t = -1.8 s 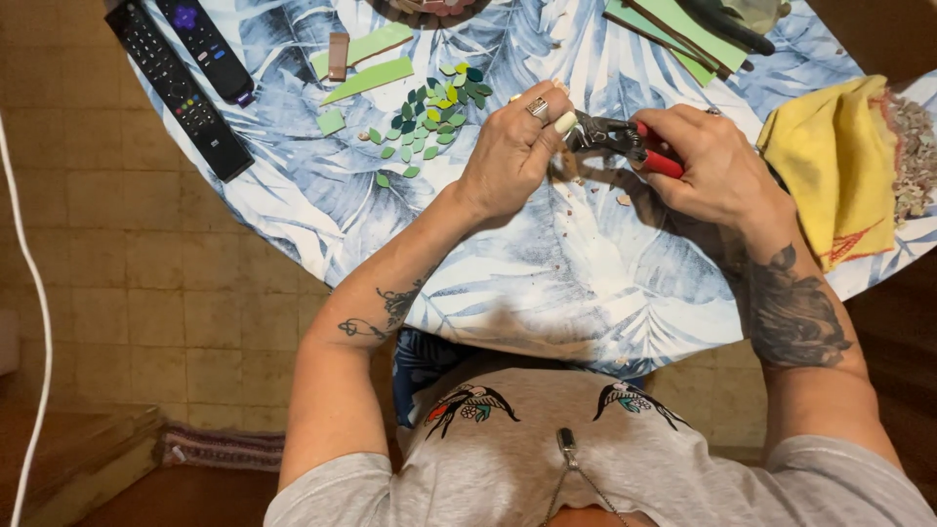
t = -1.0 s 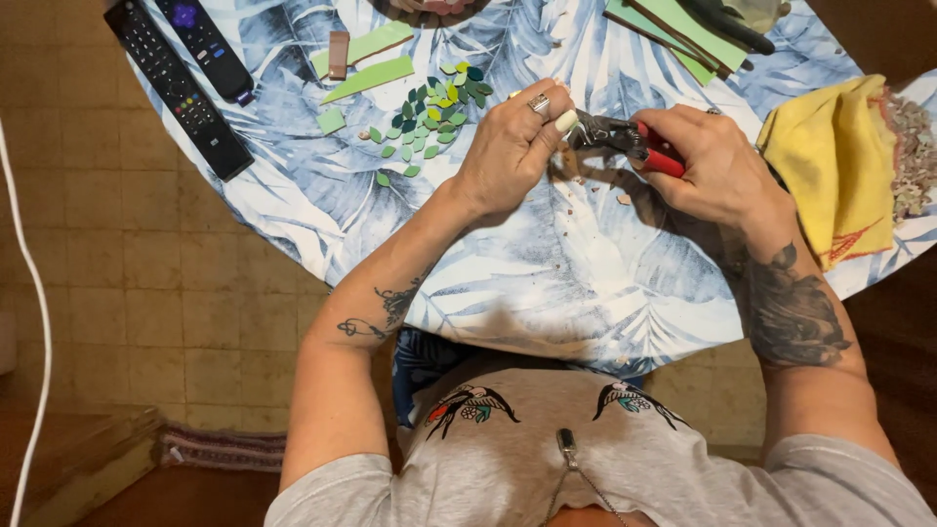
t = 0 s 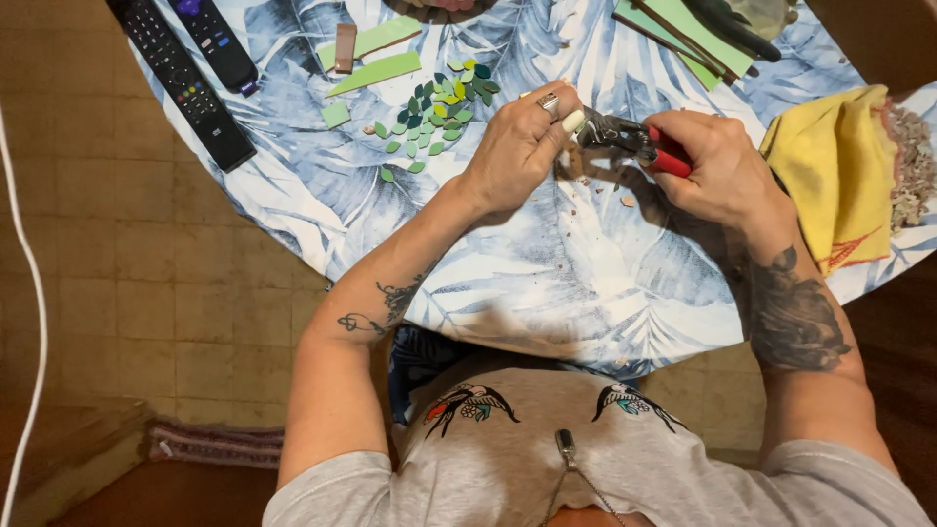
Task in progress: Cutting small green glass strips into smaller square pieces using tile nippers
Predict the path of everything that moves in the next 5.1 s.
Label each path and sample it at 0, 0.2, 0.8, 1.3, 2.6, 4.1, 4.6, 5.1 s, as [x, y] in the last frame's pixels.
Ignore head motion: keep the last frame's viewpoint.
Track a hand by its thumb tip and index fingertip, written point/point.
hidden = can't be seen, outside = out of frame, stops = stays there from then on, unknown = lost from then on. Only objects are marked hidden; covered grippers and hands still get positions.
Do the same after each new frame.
red-handled tile nippers: [634, 138] [635, 138] [637, 143] [638, 142] [638, 148] [628, 134] [628, 138] [650, 115]
left hand: [576, 112]/[558, 136] [580, 113]/[565, 136] [576, 120]/[561, 143] [580, 118]/[572, 154] [552, 142]/[562, 145] [572, 103]/[562, 123] [571, 112]/[557, 146] [574, 104]/[574, 127]
right hand: [662, 165]/[651, 141] [657, 169]/[643, 122] [668, 165]/[663, 154] [657, 170]/[643, 127] [668, 169]/[659, 155] [647, 171]/[636, 123] [649, 167]/[640, 135] [652, 143]/[650, 114]

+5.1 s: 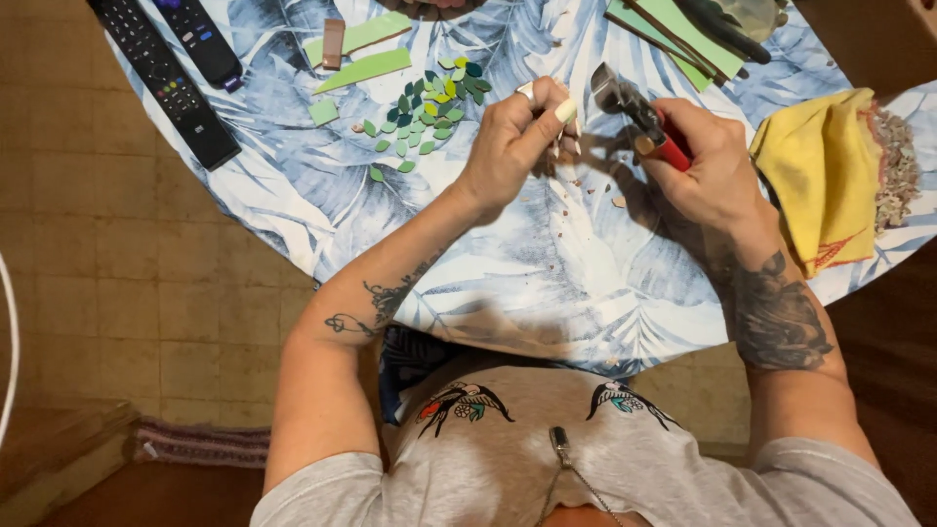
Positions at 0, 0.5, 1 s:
left hand: [568, 108]/[568, 131] [572, 106]/[580, 101] [585, 121]/[588, 99]
right hand: [645, 146]/[643, 117] [656, 149]/[659, 104] [659, 141]/[661, 99]

